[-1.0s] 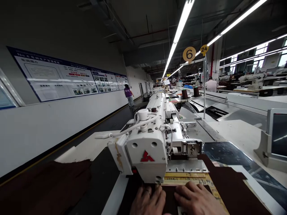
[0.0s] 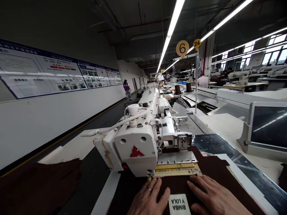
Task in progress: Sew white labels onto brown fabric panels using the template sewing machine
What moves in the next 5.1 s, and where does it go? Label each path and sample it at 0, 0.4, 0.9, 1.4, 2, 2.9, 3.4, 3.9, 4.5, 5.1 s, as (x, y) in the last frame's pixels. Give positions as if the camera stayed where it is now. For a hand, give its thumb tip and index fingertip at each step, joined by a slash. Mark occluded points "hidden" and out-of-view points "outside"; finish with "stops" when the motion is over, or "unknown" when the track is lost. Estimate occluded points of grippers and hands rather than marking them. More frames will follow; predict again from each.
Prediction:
brown fabric panel: (177, 191) (182, 189) (186, 190) (195, 204) (199, 209) (197, 207) (194, 205) (195, 208) (193, 199) (192, 204)
yellow template frame: (177, 191) (180, 197) (180, 196) (181, 196) (180, 195) (180, 196) (181, 199) (180, 200) (179, 196) (179, 205)
left hand: outside/(170, 189) outside/(179, 192) outside/(181, 193) outside/(191, 183) outside/(198, 185) outside/(194, 191) outside/(189, 190) outside/(185, 189) outside/(188, 191) outside/(189, 192)
right hand: (195, 205)/(187, 185) (194, 205)/(188, 187) (195, 195)/(193, 177) (196, 192)/(194, 179) (198, 194)/(197, 178) (197, 195)/(196, 177) (197, 194)/(196, 175) (198, 193)/(195, 176) (192, 201)/(194, 181) (196, 205)/(193, 186)

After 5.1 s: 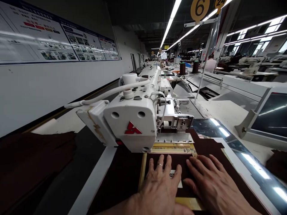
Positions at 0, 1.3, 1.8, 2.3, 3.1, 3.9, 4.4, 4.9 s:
brown fabric panel: (183, 176) (177, 178) (168, 180) (159, 185) (129, 179) (120, 174) (119, 173) (118, 180)
yellow template frame: (170, 176) (165, 175) (157, 176) (149, 176) (131, 175) (122, 175) stops
left hand: outside/(181, 167) outside/(175, 165) outside/(170, 166) outside/(166, 165) outside/(159, 165) outside/(152, 164) (143, 172)/(151, 161) (144, 186)/(151, 165)
right hand: (187, 178)/(186, 162) (179, 175)/(180, 162) (170, 175)/(172, 164) (163, 175)/(165, 168) (158, 175)/(155, 170) (162, 185)/(157, 179) (162, 185)/(156, 176) (159, 189)/(154, 184)

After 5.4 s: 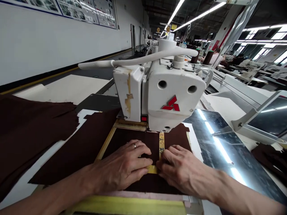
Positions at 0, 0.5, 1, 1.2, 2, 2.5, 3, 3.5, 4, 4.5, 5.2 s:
brown fabric panel: (130, 149) (128, 148) (128, 148) (129, 147) (129, 145) (128, 146) (130, 148) (130, 144) (131, 144) (131, 141) (131, 134)
yellow template frame: (134, 146) (132, 147) (134, 146) (134, 146) (134, 147) (134, 145) (134, 148) (134, 146) (135, 144) (136, 141) (138, 131)
left hand: (147, 167)/(154, 167) (148, 174)/(157, 168) (154, 157)/(161, 153) (154, 157)/(160, 153) (157, 149)/(163, 143) (156, 156)/(163, 144) (150, 163)/(158, 146) (149, 161)/(157, 146) (150, 158)/(158, 144) (152, 154)/(159, 141) (146, 149)/(154, 144)
right hand: (162, 171)/(164, 172) (163, 165)/(163, 170) (165, 169)/(166, 173) (165, 170)/(164, 174) (161, 172)/(162, 171) (163, 171)/(163, 172) (160, 171)/(160, 169) (160, 172)/(162, 171) (162, 167)/(163, 170) (162, 162)/(163, 165) (163, 148)/(163, 150)

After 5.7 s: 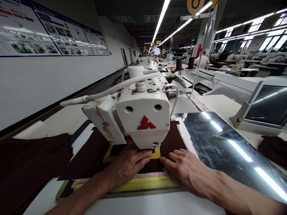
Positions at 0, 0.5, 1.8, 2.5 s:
brown fabric panel: (126, 152) (126, 151) (170, 141) (175, 145)
yellow template frame: (133, 148) (134, 147) (164, 139) (164, 139)
white template sheet with yellow strip: (132, 185) (132, 185) (166, 181) (176, 181)
left hand: (147, 160)/(153, 153) (140, 160)/(146, 151) (106, 178)/(109, 160) (128, 179)/(130, 159)
right hand: (166, 168)/(162, 165) (170, 177)/(166, 173) (215, 163)/(208, 151) (222, 168)/(214, 150)

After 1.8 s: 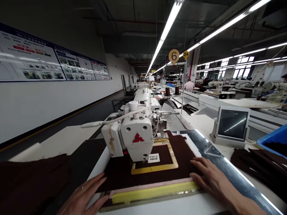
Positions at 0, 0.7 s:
brown fabric panel: (159, 156) (164, 160)
white template sheet with yellow strip: (155, 192) (164, 193)
left hand: (102, 196)/(106, 178) (122, 196)/(124, 176)
right hand: (194, 173)/(190, 163) (202, 179)/(197, 164)

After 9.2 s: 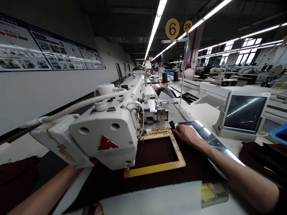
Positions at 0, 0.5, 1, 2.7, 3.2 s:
brown fabric panel: (150, 158) (151, 156) (153, 152) (154, 164) (157, 161)
white template sheet with yellow strip: (155, 202) (150, 202) (151, 186) (152, 205) (155, 201)
right hand: (173, 130)/(177, 132) (186, 176)/(183, 174) (181, 167)/(179, 173) unknown

